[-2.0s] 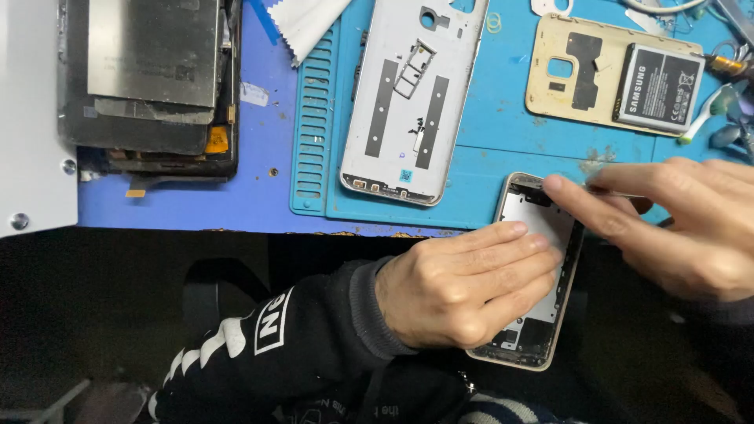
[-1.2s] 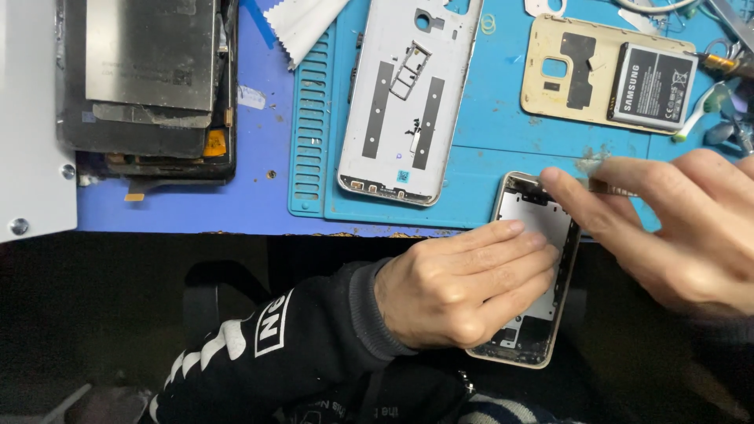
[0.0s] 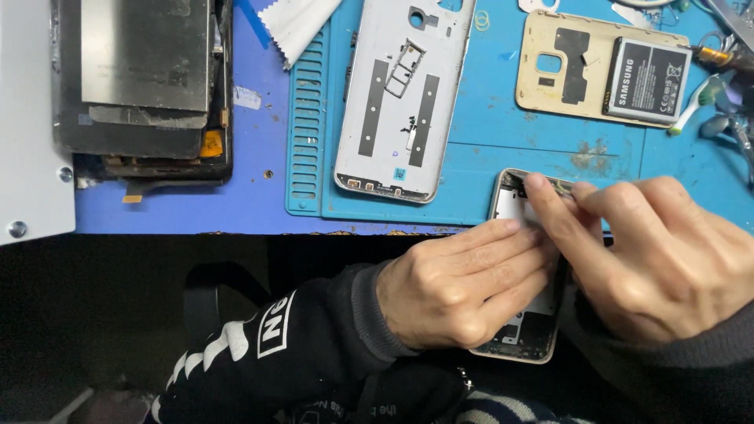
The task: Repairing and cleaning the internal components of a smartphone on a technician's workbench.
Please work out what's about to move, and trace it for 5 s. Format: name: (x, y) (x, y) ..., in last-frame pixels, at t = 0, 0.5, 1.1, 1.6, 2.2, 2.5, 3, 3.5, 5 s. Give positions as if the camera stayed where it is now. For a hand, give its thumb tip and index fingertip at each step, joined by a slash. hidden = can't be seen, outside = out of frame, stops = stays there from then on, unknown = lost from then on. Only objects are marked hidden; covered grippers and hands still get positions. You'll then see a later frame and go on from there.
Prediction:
metal scalpel: (565, 188) (591, 189) (631, 217) (630, 208) (636, 210) (638, 214) (632, 206) (633, 207) (623, 204)
right hand: (576, 221)/(534, 172) (609, 214)/(554, 173) (606, 215)/(566, 183) (585, 208)/(545, 173) (591, 211)/(555, 178) (608, 216)/(556, 184) (594, 209)/(550, 176) (594, 209)/(547, 176) (596, 216)/(546, 181)

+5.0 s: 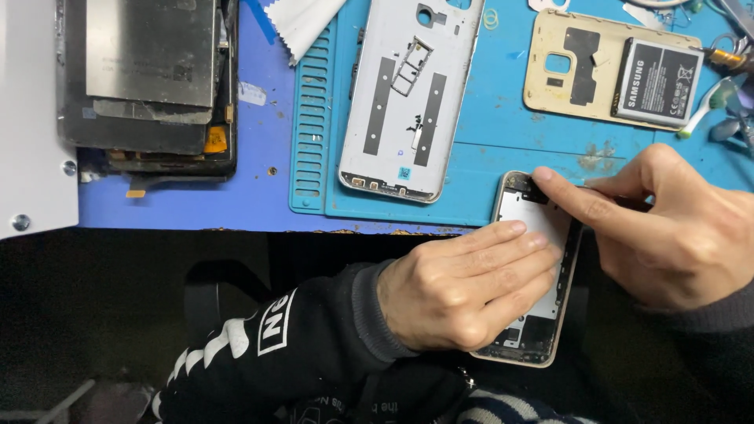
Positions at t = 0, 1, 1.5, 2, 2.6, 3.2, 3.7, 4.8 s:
gold-edged smartphone chassis: (527, 269) (512, 284) (518, 282) (512, 281) (481, 244) (520, 216) (546, 244) (477, 249)
metal scalpel: (630, 203) (571, 190) (583, 199) (596, 208) (605, 202) (696, 153) stops
short green and white toothbrush: (707, 107) (707, 107) (707, 107) (707, 107) (707, 107) (707, 107) (707, 107) (742, 95)
left hand: (518, 288)/(545, 265) (505, 292)/(537, 282) (510, 292)/(536, 278) (504, 292)/(535, 281) (466, 304)/(499, 284) (501, 283)/(537, 265) (555, 379)/(646, 303) (496, 233)/(532, 152)
right hand: (602, 215)/(552, 179) (606, 207)/(553, 207) (619, 224)/(569, 189) (605, 228)/(565, 187) (620, 230)/(583, 179) (750, 198)/outside (673, 241)/(617, 190) (740, 123)/outside

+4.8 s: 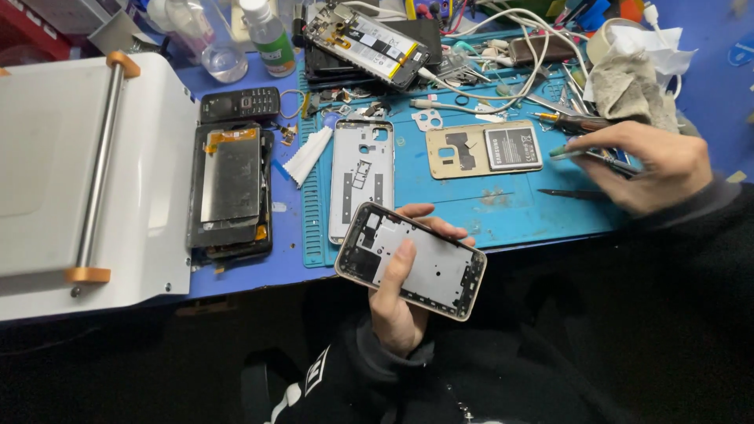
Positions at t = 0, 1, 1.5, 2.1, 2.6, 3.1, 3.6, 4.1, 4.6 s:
gold-edged smartphone chassis: (411, 260) (466, 212) (509, 220) (517, 219) (520, 226) (509, 216) (521, 236) (522, 270) (521, 283)
short green and white toothbrush: (570, 151) (575, 288) (559, 297) (601, 270) (584, 281) (543, 278) (553, 223) (497, 313) (488, 334)
left hand: (408, 243)/(427, 205) (427, 188)/(486, 196) (469, 187)/(531, 203) (474, 169)/(550, 193) (481, 173)/(555, 207) (466, 169)/(540, 196) (462, 177)/(558, 214) (480, 190)/(561, 219) (478, 199)/(568, 228)
right hand: (582, 165)/(576, 143) (600, 277)/(591, 274) (629, 256)/(620, 254) (630, 260)/(619, 259) (616, 263)/(602, 260) (577, 248)/(569, 240) (573, 252)/(556, 241) (547, 264)/(520, 256) (539, 278)/(499, 269)

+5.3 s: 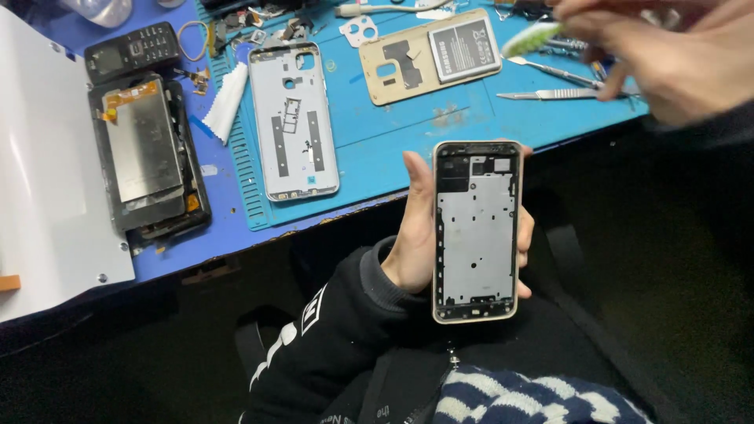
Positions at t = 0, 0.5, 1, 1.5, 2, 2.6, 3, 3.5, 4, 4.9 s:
gold-edged smartphone chassis: (476, 232) (448, 210) (436, 209) (444, 226) (441, 235) (413, 204) (408, 202) (431, 201) (429, 201) (416, 191)
short green and white toothbrush: (536, 38) (517, 96) (504, 111) (449, 129) (449, 140) (446, 274) (409, 251) (376, 212) (383, 164) (417, 257)
left hand: (391, 155)/(528, 160) (364, 161)/(465, 107) (343, 166)/(448, 105) (359, 187)/(448, 113) (365, 214)/(445, 126) (339, 135)/(434, 127) (335, 132)/(434, 124) (377, 123)/(477, 168) (370, 124)/(479, 182) (348, 127)/(436, 120)
right hand: (593, 40)/(572, 36) (551, 87)/(543, 80) (550, 88)/(541, 86) (494, 118)/(483, 107) (498, 128)/(486, 120) (505, 257)/(475, 245) (482, 242)/(449, 232) (463, 217)/(413, 225) (457, 204)/(417, 203) (478, 240)/(443, 232)

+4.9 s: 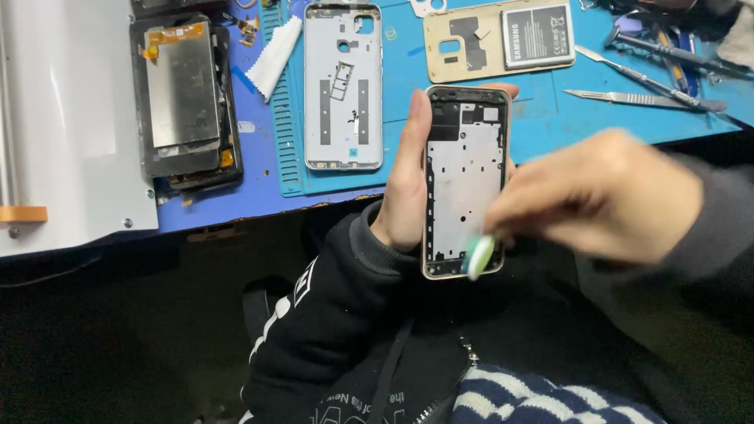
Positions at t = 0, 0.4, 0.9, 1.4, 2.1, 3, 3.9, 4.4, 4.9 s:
gold-edged smartphone chassis: (465, 183) (464, 199) (465, 204) (442, 253) (297, 228) (290, 214) (370, 219) (429, 205) (430, 186)
short green and white toothbrush: (482, 253) (509, 176) (513, 194) (614, 40) (545, 107) stops
grey cleaning rag: (739, 45) (739, 45) hidden hidden outside (499, 52) hidden hidden hidden
left hand: (409, 104)/(497, 110) (419, 113)/(517, 118) (421, 118)/(519, 126) (396, 166)/(492, 188) (190, 194)/(327, 135) (178, 178)/(321, 131) (278, 163)/(391, 128) (351, 142)/(466, 148) (352, 122)/(468, 133)
right hand: (524, 242)/(490, 230) (568, 111)/(548, 102) (568, 131)/(540, 125) (663, 65)/(640, 79) outside (467, 102)/(441, 51) unknown

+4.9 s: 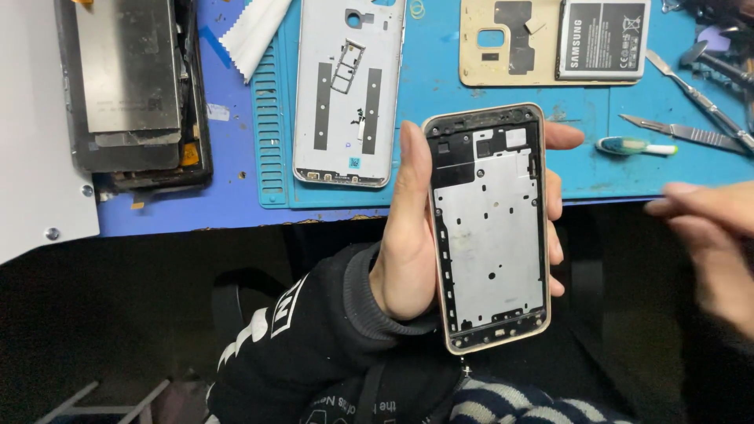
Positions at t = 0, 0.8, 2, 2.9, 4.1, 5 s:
gold-edged smartphone chassis: (488, 228) (562, 133) (520, 198) (509, 170) (501, 134) (501, 134)
short green and white toothbrush: (635, 147) (635, 147) (635, 147) outside outside hidden
left hand: (389, 125)/(548, 160) (371, 178)/(522, 76) (460, 254)/(463, 194) (484, 218)/(512, 222) (451, 342)/(478, 257) (233, 333)/(238, 310)
right hand: (671, 239)/(672, 189) (607, 234)/(596, 208) (606, 158)/(581, 152) outside (519, 350)/(537, 314) (266, 49)/outside

